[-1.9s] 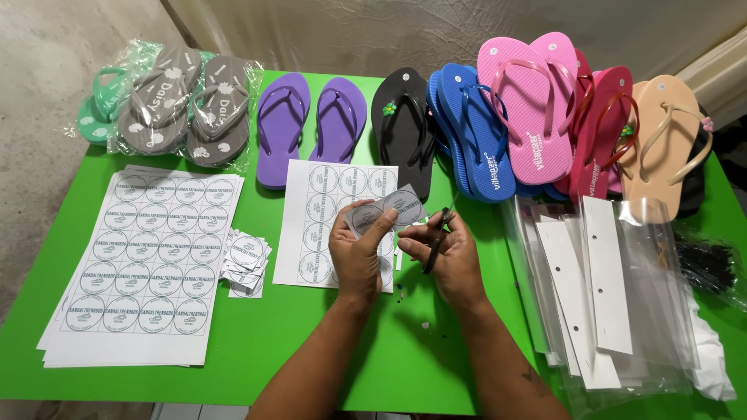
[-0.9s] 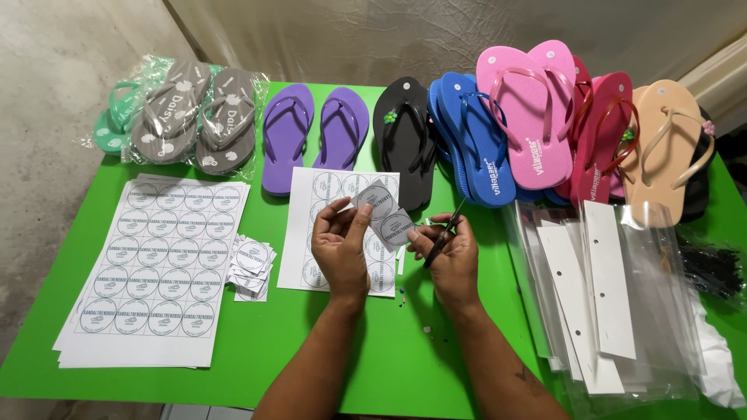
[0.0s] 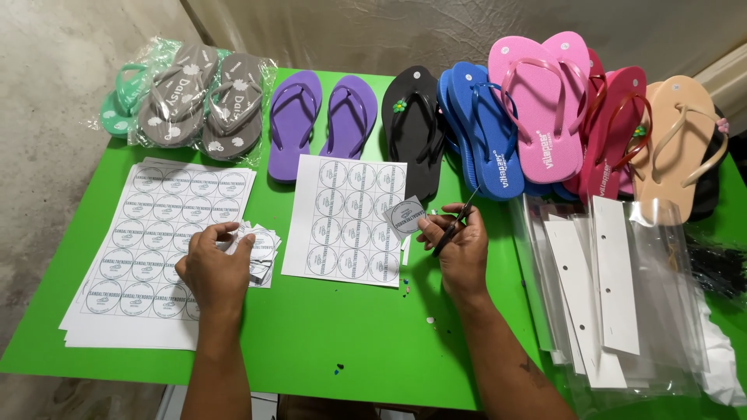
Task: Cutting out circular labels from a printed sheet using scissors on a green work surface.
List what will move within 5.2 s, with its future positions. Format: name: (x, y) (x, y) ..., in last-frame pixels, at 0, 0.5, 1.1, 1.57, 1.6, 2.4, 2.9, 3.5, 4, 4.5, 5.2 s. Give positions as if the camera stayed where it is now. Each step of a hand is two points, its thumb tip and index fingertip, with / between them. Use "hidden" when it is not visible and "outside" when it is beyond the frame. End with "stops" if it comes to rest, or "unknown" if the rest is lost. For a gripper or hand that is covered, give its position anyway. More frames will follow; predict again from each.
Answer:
black-handled scissors: (455, 224) (448, 230) (468, 222) (458, 224) (458, 224) (422, 256) (423, 255) (424, 254) stops
square paper label with round logo: (406, 216) (403, 231) (411, 215) (419, 217) (419, 215) (399, 202) (402, 203) (402, 204) (401, 204) stops
left hand: (247, 238)/(235, 230) (407, 236)/(399, 226) (413, 214)/(403, 216) (420, 221)/(412, 226) (419, 220)/(412, 225) (404, 206)/(399, 218) stops
right hand: (422, 220)/(445, 208) (414, 237)/(431, 214) (434, 218)/(451, 206) (426, 224)/(446, 210) (426, 223)/(444, 210) (399, 256)/(403, 275) (402, 253)/(409, 278) stops

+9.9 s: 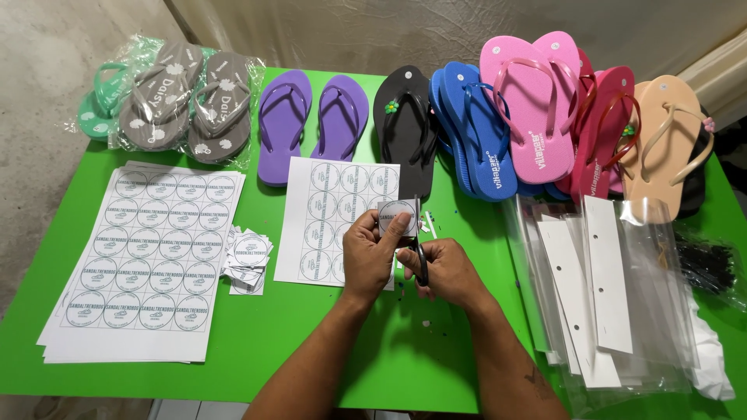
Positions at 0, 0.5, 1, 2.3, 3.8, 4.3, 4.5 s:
black-handled scissors: (419, 247) (418, 246) (419, 246) (453, 217) (455, 216) (442, 220) (444, 217)
square paper label with round logo: (397, 218) (398, 217) (397, 218) (348, 203) (248, 249) stops
partial sheet of printed round labels: (337, 222) (337, 222) (337, 222) (337, 222) (347, 221) (364, 192) (362, 187)
left hand: (404, 216)/(401, 223) (405, 216)/(400, 222) (398, 219)/(395, 225) (355, 203)/(348, 195) (306, 187)/(304, 189) (302, 187)/(301, 188) (298, 186)/(299, 188)
right hand: (396, 250)/(407, 278) (395, 249)/(407, 278) (395, 249)/(408, 278) (430, 206)/(425, 217) (434, 205)/(428, 205) (405, 225)/(427, 204) (410, 218)/(435, 199)

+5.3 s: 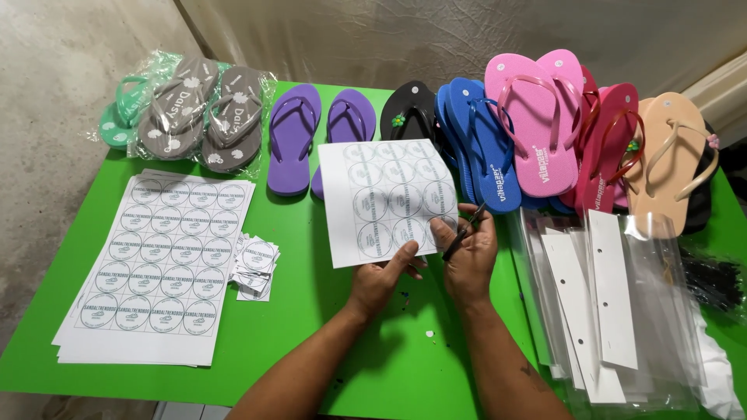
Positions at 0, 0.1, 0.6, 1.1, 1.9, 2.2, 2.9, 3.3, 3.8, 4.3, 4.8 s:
black-handled scissors: (466, 230) (461, 229) (405, 264) (407, 270) (409, 269) (410, 266) (406, 264) stops
partial sheet of printed round labels: (389, 201) (383, 203) (323, 192) (353, 202) stops
left hand: (415, 246)/(421, 256) (398, 231)/(413, 249) (356, 204)/(358, 205) (400, 227)/(382, 209) (395, 224)/(395, 216) (394, 224)/(390, 215) (395, 224)/(385, 215) (386, 223)/(383, 215) (387, 222)/(382, 214) (382, 224)/(375, 223) (389, 225)/(387, 230)
right hand: (432, 217)/(460, 204) (426, 219)/(452, 203) (385, 272)/(387, 282) (390, 274)/(401, 293) (389, 266)/(408, 303) (391, 266)/(405, 295) (387, 268)/(403, 296) (387, 267)/(404, 296) (387, 270)/(405, 297) (387, 271)/(404, 297) (391, 263)/(405, 293)

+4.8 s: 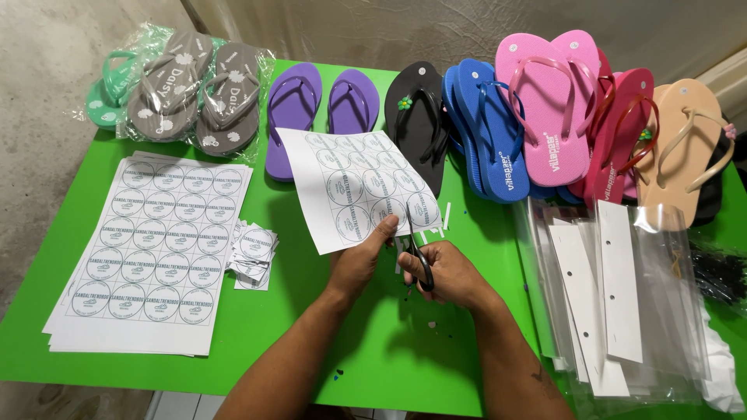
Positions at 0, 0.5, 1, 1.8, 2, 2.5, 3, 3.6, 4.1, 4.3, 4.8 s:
partial sheet of printed round labels: (358, 187) (359, 190) (361, 191) (370, 195) (371, 195) (370, 196) (370, 196) (380, 199) stops
left hand: (394, 213)/(392, 218) (391, 216)/(390, 220) (391, 217)/(388, 221) (399, 217)/(396, 220) (399, 217)/(396, 220) (398, 216)/(396, 219) (398, 214)/(394, 216) (407, 219)/(404, 224) (405, 219)/(404, 223) (405, 219)/(404, 223) (330, 210)/(368, 182)
right hand: (395, 253)/(408, 283) (395, 252)/(410, 283) (395, 254)/(412, 283) (399, 246)/(413, 280) (399, 247)/(413, 281) (399, 247)/(414, 281) (398, 250)/(413, 278) (405, 242)/(416, 275) (403, 240)/(416, 275) (403, 240)/(418, 275) (408, 236)/(421, 272)

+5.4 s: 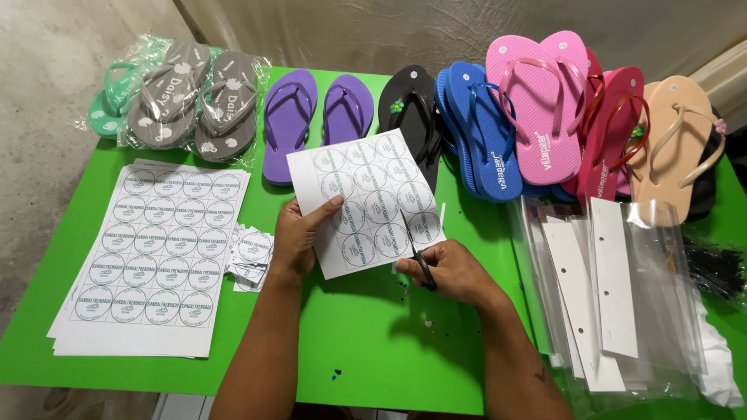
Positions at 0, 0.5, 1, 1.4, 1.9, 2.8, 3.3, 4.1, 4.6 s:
left hand: (345, 195)/(332, 196) (349, 196)/(335, 193) (349, 197)/(337, 194) (348, 198)/(336, 193) (356, 204)/(339, 196) (360, 208)/(343, 202) (359, 207)/(342, 205) (359, 208)/(341, 203) (364, 211)/(347, 205)

